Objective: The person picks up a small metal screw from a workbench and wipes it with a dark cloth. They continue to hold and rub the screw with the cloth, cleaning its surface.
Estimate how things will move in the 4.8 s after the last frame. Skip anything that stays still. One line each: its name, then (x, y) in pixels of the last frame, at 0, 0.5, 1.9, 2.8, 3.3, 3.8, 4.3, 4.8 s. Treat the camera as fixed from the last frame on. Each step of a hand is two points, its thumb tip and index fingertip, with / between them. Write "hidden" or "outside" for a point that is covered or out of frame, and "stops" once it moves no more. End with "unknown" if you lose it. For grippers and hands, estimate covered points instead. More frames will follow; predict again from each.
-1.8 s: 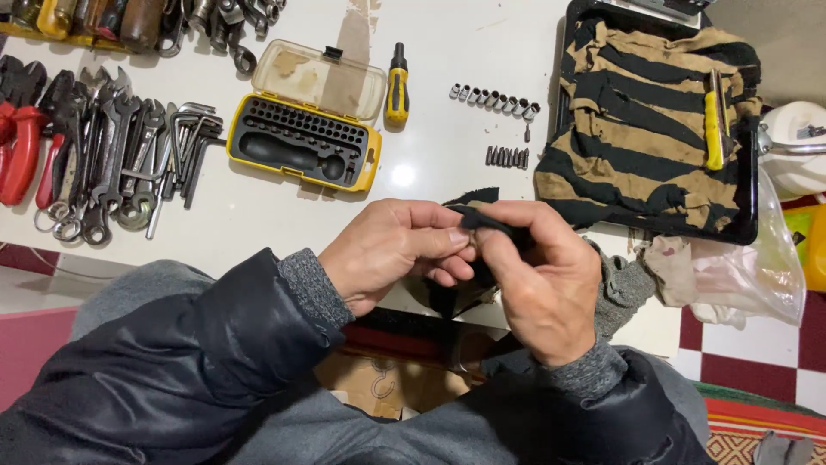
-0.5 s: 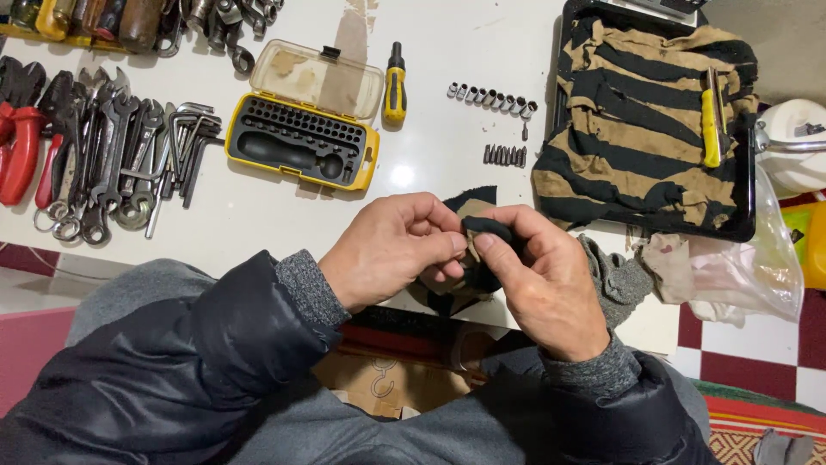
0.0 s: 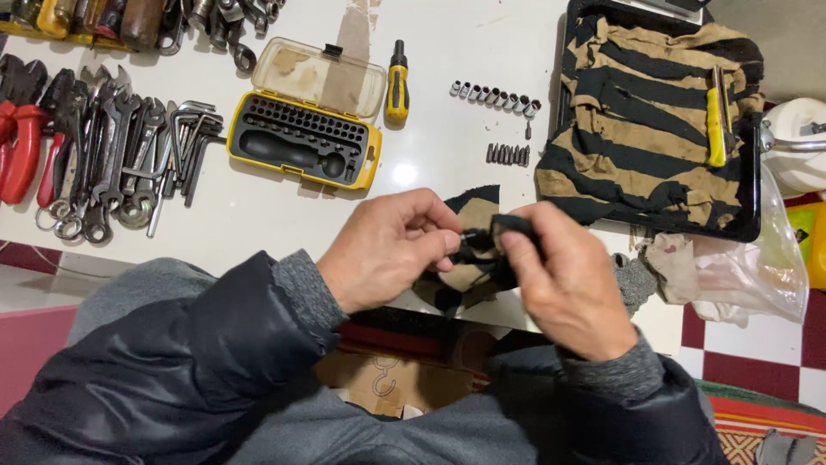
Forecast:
left hand: (453, 239)/(461, 230) (461, 247)/(466, 229) (465, 243)/(473, 224) (466, 238)/(470, 216) (460, 240)/(463, 222) (469, 237)/(472, 231) (472, 245)/(481, 239) (473, 248)/(481, 248)
right hand: (507, 235)/(502, 230) (488, 245)/(485, 246) (490, 250)/(485, 247) (495, 234)/(483, 238) (488, 234)/(478, 232) (507, 224)/(491, 227) (483, 231)/(476, 212) (487, 235)/(472, 210)

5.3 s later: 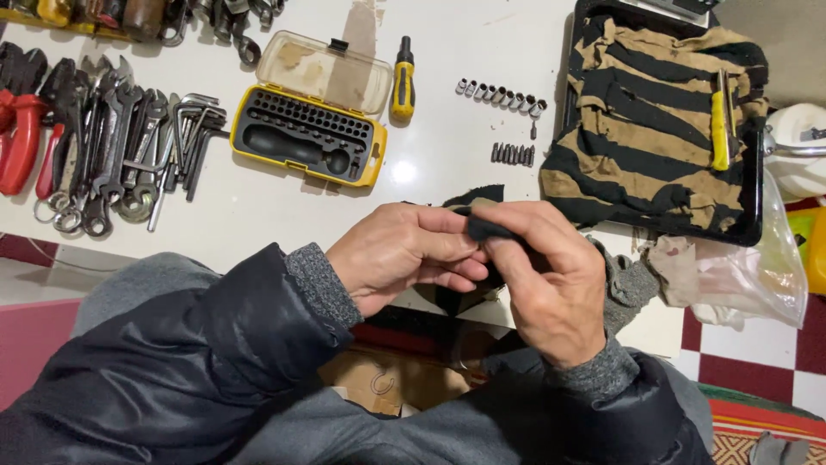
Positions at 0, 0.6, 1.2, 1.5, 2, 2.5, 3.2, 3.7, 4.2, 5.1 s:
left hand: (477, 248)/(488, 244) (478, 246)/(487, 240) (473, 237)/(485, 224) (472, 240)/(488, 234) (477, 244)/(484, 239) (480, 246)/(490, 237) (477, 239)/(483, 230) (471, 230)/(483, 219) stops
right hand: (497, 234)/(477, 210) (509, 227)/(491, 202) (527, 213)/(518, 185) (498, 224)/(483, 204) (501, 224)/(487, 204) (508, 226)/(493, 202) (496, 231)/(487, 215) (507, 225)/(500, 205) (498, 227)/(488, 210) (510, 212)/(514, 186)

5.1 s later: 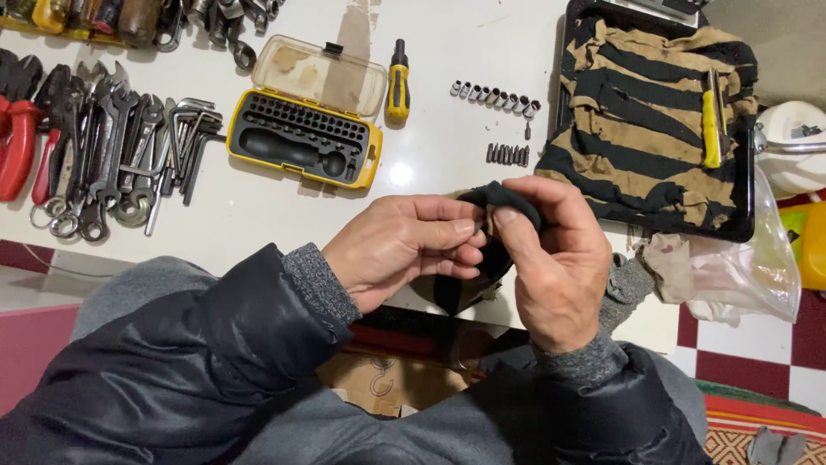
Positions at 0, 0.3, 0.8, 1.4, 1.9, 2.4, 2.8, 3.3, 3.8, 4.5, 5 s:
left hand: (471, 229)/(485, 222) (476, 238)/(484, 233) (477, 238)/(487, 232) (470, 228)/(480, 220) (469, 229)/(481, 216) (468, 229)/(480, 216) (471, 233)/(484, 224) (470, 227)/(484, 223) (470, 229)/(482, 223) (475, 237)/(482, 243) (470, 245)/(475, 251)
right hand: (507, 211)/(511, 186) (494, 225)/(490, 207) (497, 222)/(496, 202) (513, 215)/(513, 192) (517, 218)/(517, 192) (512, 220)/(509, 197) (520, 215)/(517, 192) (521, 213)/(520, 187) (517, 218)/(512, 197) (490, 228)/(479, 210) (496, 233)/(483, 211)

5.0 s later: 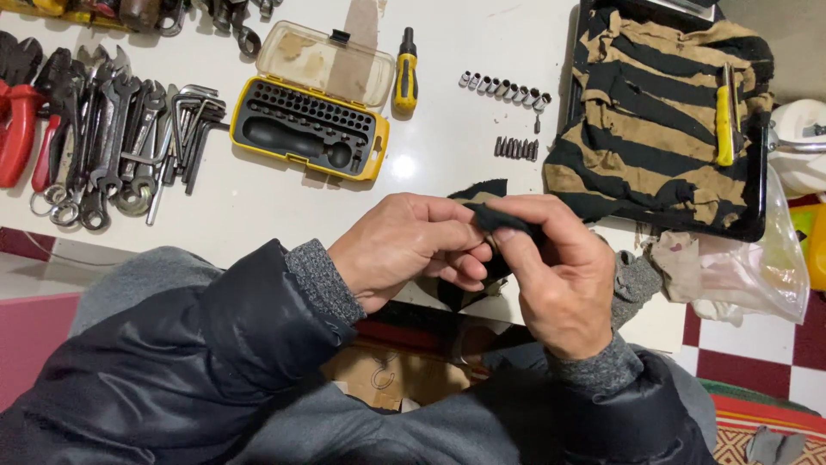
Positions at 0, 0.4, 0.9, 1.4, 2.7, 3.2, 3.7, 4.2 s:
left hand: (478, 240)/(483, 246) (476, 230)/(488, 228) (483, 231)/(490, 236) (482, 237)/(486, 237) (476, 214)/(491, 206) (476, 219)/(491, 215) (474, 221)/(494, 217) (462, 221)/(468, 221)
right hand: (505, 229)/(493, 206) (505, 223)/(495, 203) (501, 226)/(487, 209) (505, 229)/(489, 207) (517, 211)/(519, 187) (519, 215)/(518, 194) (528, 209)/(528, 186) (489, 224)/(484, 207)

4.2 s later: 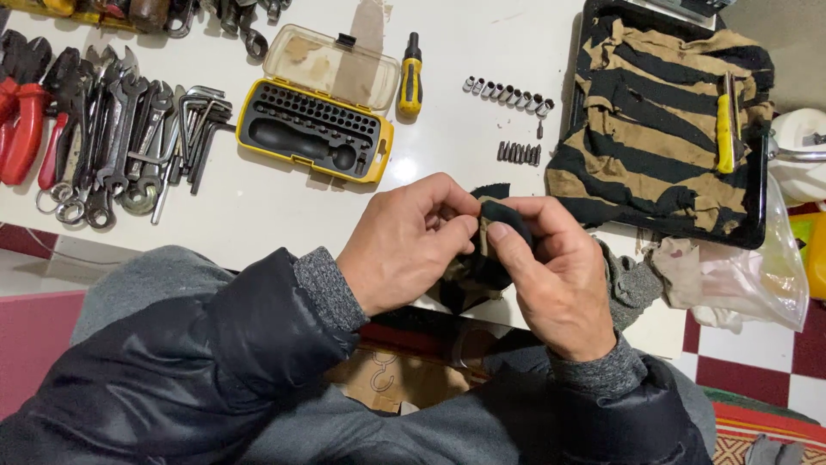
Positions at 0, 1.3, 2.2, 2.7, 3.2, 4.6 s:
left hand: (469, 224)/(475, 225) (475, 220)/(467, 246) (480, 223)/(473, 245) (476, 212)/(474, 240) (482, 220)/(475, 242) (473, 229)/(477, 221)
right hand: (496, 228)/(490, 211) (497, 246)/(491, 245) (506, 244)/(495, 244) (500, 238)/(488, 234) (506, 240)/(495, 246) (516, 232)/(505, 206)

